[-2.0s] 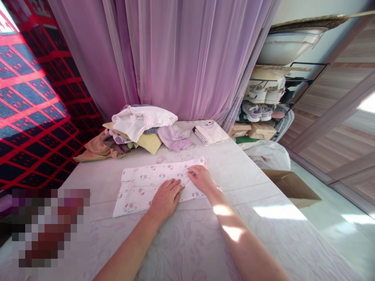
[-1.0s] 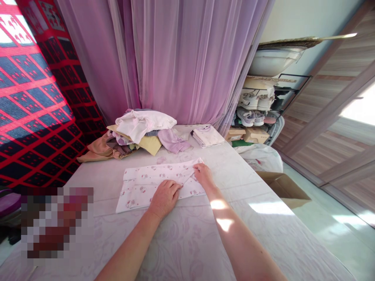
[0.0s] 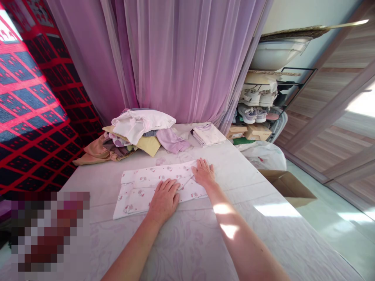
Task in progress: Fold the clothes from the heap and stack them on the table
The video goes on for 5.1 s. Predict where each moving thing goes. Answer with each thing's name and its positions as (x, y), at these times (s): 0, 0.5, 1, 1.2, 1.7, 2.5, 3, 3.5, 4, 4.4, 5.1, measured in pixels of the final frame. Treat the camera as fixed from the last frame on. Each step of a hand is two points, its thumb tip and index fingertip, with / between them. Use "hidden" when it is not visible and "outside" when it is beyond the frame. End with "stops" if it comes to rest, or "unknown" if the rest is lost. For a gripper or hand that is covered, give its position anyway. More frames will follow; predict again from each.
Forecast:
pink-trimmed patterned shirt: (159, 184) (159, 184) (159, 184) (159, 184) (159, 184) (159, 184) (159, 184) (159, 184) (159, 191) (159, 192) (162, 190)
left hand: (177, 194)/(180, 185) (177, 194)/(180, 186) (177, 194)/(180, 186) (175, 192)/(178, 188) (159, 177)/(156, 168) (157, 177)/(153, 168) (157, 178)/(154, 169) (123, 183)/(122, 181) (132, 181)/(127, 185) (132, 182)/(127, 189) (136, 182)/(134, 179)
right hand: (193, 166)/(196, 160) (188, 168)/(189, 160) (192, 168)/(194, 161) (184, 170)/(185, 161) (173, 173)/(174, 164) (189, 169)/(193, 161) (177, 178)/(178, 167) (164, 195)/(163, 184) (165, 196)/(164, 185) (166, 196)/(164, 185) (166, 192)/(162, 184)

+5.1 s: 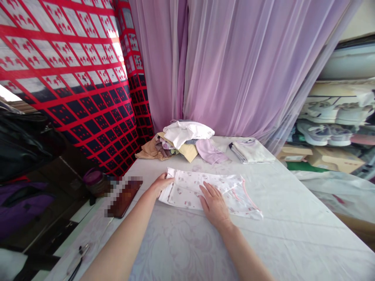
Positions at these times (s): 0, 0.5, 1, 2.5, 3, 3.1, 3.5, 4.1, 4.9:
pink-trimmed patterned shirt: (203, 190) (209, 191) (221, 194) (235, 189) stops
left hand: (176, 179)/(174, 176) (183, 176)/(181, 173) (195, 170)/(198, 178) (206, 174)/(208, 168) (207, 172)/(207, 171) (209, 174)/(210, 170) (225, 191)/(219, 178) (201, 178)/(209, 178) (206, 183)/(213, 183)
right hand: (202, 196)/(198, 187) (183, 176)/(181, 174) (193, 174)/(191, 178) (249, 190)/(246, 179) (250, 191)/(248, 179) (248, 188)/(248, 177) (227, 183)/(226, 175) (218, 190)/(217, 187) (215, 203)/(210, 199)

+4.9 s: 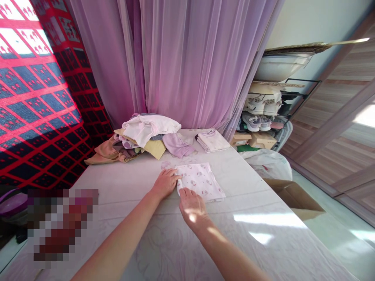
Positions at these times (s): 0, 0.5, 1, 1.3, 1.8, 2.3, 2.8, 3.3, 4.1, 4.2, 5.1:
pink-trimmed patterned shirt: (198, 182) (196, 177) (174, 190) (174, 190) (178, 189) (177, 190) (178, 189) (182, 189) (177, 191) stops
left hand: (175, 181)/(181, 179) (177, 171)/(178, 168) (159, 174)/(157, 170) (161, 187)/(156, 175) (166, 192)/(159, 181) (163, 194)/(162, 186) (161, 192)/(160, 188) (180, 183)/(176, 171) (175, 197)/(172, 180) (175, 203)/(173, 184) (132, 179)/(138, 174)
right hand: (184, 199)/(179, 196) (205, 168)/(200, 164) unknown

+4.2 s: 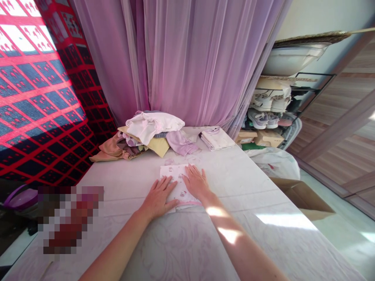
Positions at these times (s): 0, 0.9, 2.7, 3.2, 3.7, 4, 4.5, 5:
pink-trimmed patterned shirt: (180, 188) (179, 189) hidden (218, 136) stops
left hand: (178, 200)/(176, 181) (136, 176)/(141, 171) (137, 182)/(140, 172) (137, 181)/(141, 171) (137, 180)/(140, 172) (138, 180)/(142, 171) (139, 177)/(144, 171) (140, 180)/(142, 174)
right hand: (183, 177)/(183, 168) (179, 169)/(176, 167) unknown

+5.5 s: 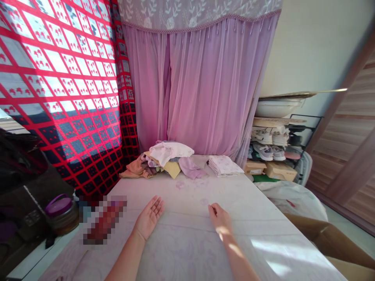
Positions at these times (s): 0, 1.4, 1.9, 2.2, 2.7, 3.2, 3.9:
plain white shirt: (170, 151) (170, 151) (170, 151) (169, 152) (187, 188) (195, 168) (188, 206)
right hand: (209, 206)/(210, 213) (207, 209)/(210, 216) (177, 159)/(176, 156) (174, 153)/(174, 151) (207, 173)/(205, 171) unknown

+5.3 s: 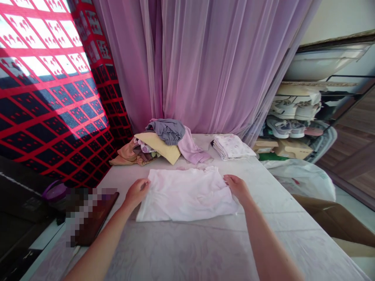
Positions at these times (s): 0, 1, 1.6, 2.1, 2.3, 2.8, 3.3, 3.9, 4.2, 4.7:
plain white shirt: (187, 195) (188, 206) (188, 201) (185, 200) (185, 200) (185, 197) (182, 195) (184, 197) (181, 194) (182, 194)
left hand: (148, 184)/(149, 182) (146, 216)/(146, 216) (145, 203)/(144, 203) (150, 176)/(148, 172) (154, 173)/(151, 171) (156, 174)/(156, 168) (202, 226)/(204, 216) (202, 221)/(202, 221) (206, 223)/(209, 215) (205, 225)/(208, 216)

